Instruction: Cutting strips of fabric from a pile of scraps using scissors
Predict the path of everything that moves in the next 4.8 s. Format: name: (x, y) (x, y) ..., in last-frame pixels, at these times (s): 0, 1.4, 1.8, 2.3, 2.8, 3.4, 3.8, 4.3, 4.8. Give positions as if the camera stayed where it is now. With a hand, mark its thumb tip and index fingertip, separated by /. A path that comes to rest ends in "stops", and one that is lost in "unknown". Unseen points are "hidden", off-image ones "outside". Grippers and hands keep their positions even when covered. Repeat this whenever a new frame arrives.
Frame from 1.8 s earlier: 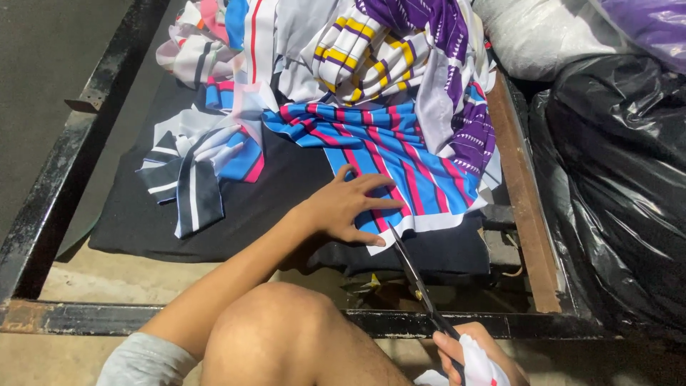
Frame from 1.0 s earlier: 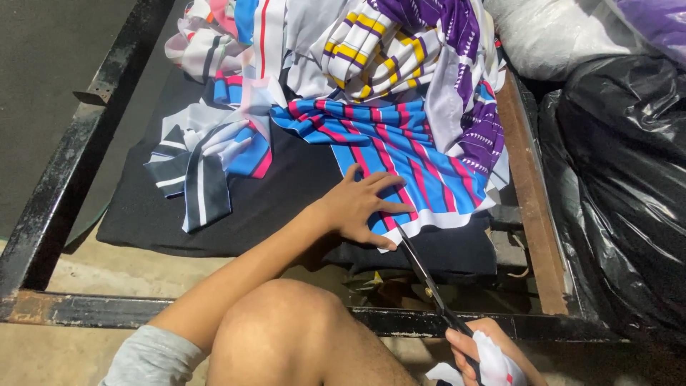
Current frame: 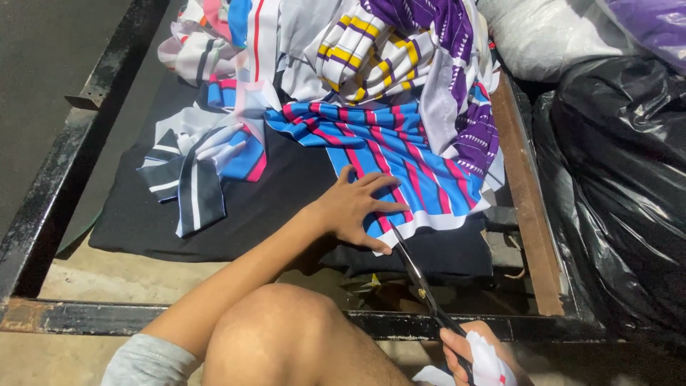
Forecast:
left hand: (388, 253)/(410, 209) (385, 254)/(409, 208) (385, 255)/(408, 208) (382, 255)/(408, 199) (372, 239)/(391, 190) (370, 241)/(386, 170) (369, 241)/(382, 168) (369, 242)/(381, 166) (368, 243)/(379, 163)
right hand: (437, 327)/(450, 359) (436, 330)/(453, 372) (431, 325)/(448, 358) (432, 324)/(449, 346) (436, 322)/(458, 347) (437, 320)/(461, 343) (436, 319)/(459, 351) (431, 315)/(453, 346) (428, 314)/(448, 352)

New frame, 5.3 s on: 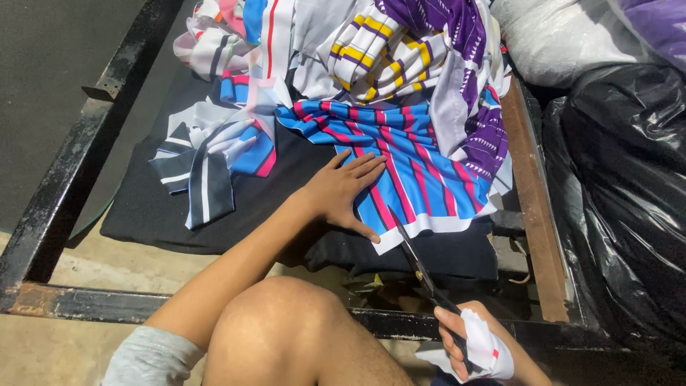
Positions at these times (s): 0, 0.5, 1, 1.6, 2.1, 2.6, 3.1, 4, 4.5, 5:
large black scissors: (423, 274) (423, 274) (419, 272) (416, 269) (415, 265) (413, 265) (413, 264) (410, 259) stops
right hand: (433, 307)/(455, 341) (444, 316)/(456, 340) (426, 303)/(447, 337) (420, 302)/(445, 336) (420, 299)/(451, 323) (414, 301)/(441, 335) (417, 300)/(446, 324) (413, 295)/(443, 323) (410, 290)/(444, 310) (409, 289)/(446, 314)

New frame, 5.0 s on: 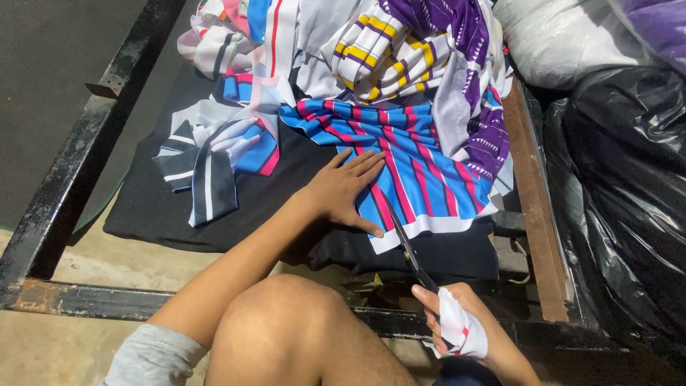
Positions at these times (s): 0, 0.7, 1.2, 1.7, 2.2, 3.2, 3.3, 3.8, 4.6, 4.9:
large black scissors: (411, 255) (409, 253) (406, 248) (405, 247) (405, 249) (424, 145) (425, 150) (438, 169) stops
left hand: (378, 237)/(387, 159) (377, 239)/(387, 159) (375, 239)/(387, 159) (374, 240)/(387, 159) (375, 240)/(388, 158) (379, 210)/(364, 146) (378, 184)/(357, 141) (369, 123)/(351, 118) (418, 140)/(384, 131) (397, 188)/(393, 151)
right hand: (411, 287)/(447, 312) (408, 286)/(447, 310) (405, 280)/(437, 310) (401, 278)/(436, 306) (401, 281)/(439, 311) (407, 172)/(413, 200) (410, 180)/(416, 206) (431, 207)/(427, 226) (424, 204)/(421, 224) (427, 208)/(422, 228)

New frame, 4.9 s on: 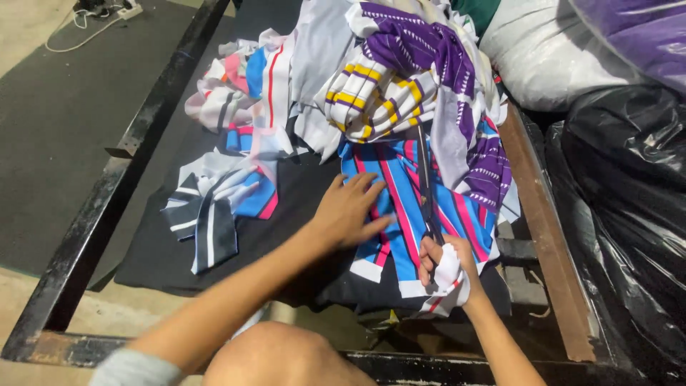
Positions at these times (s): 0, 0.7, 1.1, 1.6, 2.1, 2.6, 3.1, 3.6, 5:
large black scissors: (429, 202) (430, 197) (452, 203) (418, 321) (413, 312) (412, 309) (411, 309) (409, 301) (398, 285)
left hand: (390, 220)/(385, 184) (363, 287)/(370, 199) (378, 255)/(368, 197) (375, 249)/(366, 190) (375, 252)/(355, 184) (376, 253)/(349, 183) (375, 254)/(350, 184) (375, 255)/(350, 184) (373, 249)/(351, 184)
right hand: (424, 239)/(420, 259) (427, 233)/(421, 253) (452, 241)/(441, 264) (440, 362)/outside (417, 346)/(430, 382) (416, 343)/(432, 380) (413, 345)/outside (413, 336)/(425, 371) (399, 315)/(415, 361)

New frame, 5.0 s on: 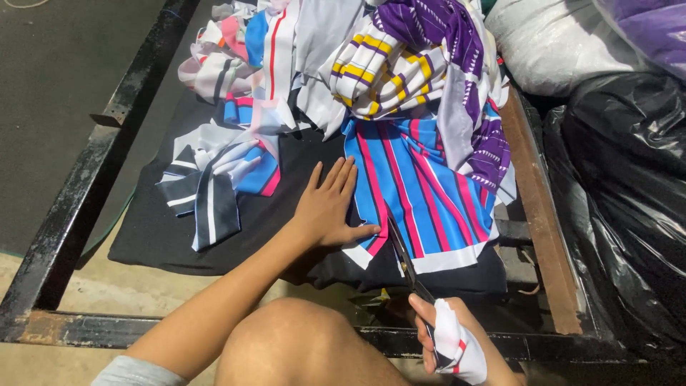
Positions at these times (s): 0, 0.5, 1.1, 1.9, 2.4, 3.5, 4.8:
large black scissors: (406, 266) (406, 264) (406, 265) (403, 261) (402, 259) (398, 248) (393, 240)
right hand: (407, 295)/(422, 338) (416, 290)/(422, 331) (417, 292)/(422, 334) (396, 291)/(418, 331) (401, 287)/(420, 327) (404, 279)/(419, 316) (390, 264)/(409, 301)

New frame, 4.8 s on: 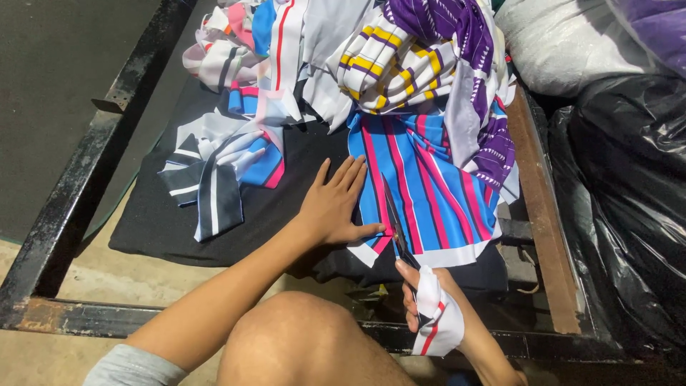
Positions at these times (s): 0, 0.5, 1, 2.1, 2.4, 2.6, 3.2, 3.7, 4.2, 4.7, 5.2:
large black scissors: (399, 236) (396, 230) (394, 226) (447, 203) (427, 164) (440, 183) (459, 200) (459, 199) (461, 206) (453, 206) (445, 208)
left hand: (384, 229)/(367, 163) (384, 229)/(366, 164) (383, 229)/(365, 164) (351, 182)/(352, 161) (345, 181)/(348, 184) (346, 172)/(345, 182) (352, 207)/(362, 157) (360, 203)/(363, 200) (369, 222)/(363, 216) (381, 215)/(373, 164) (381, 227)/(349, 161)
right hand: (395, 260)/(414, 297) (391, 254)/(406, 290) (401, 258)/(405, 282) (449, 249)/(437, 270) (419, 190)/(412, 217) (429, 216)/(428, 248) (450, 234)/(442, 258) (448, 233)/(442, 256) (451, 243)/(449, 270) (445, 243)/(448, 273) (444, 245)/(454, 278)

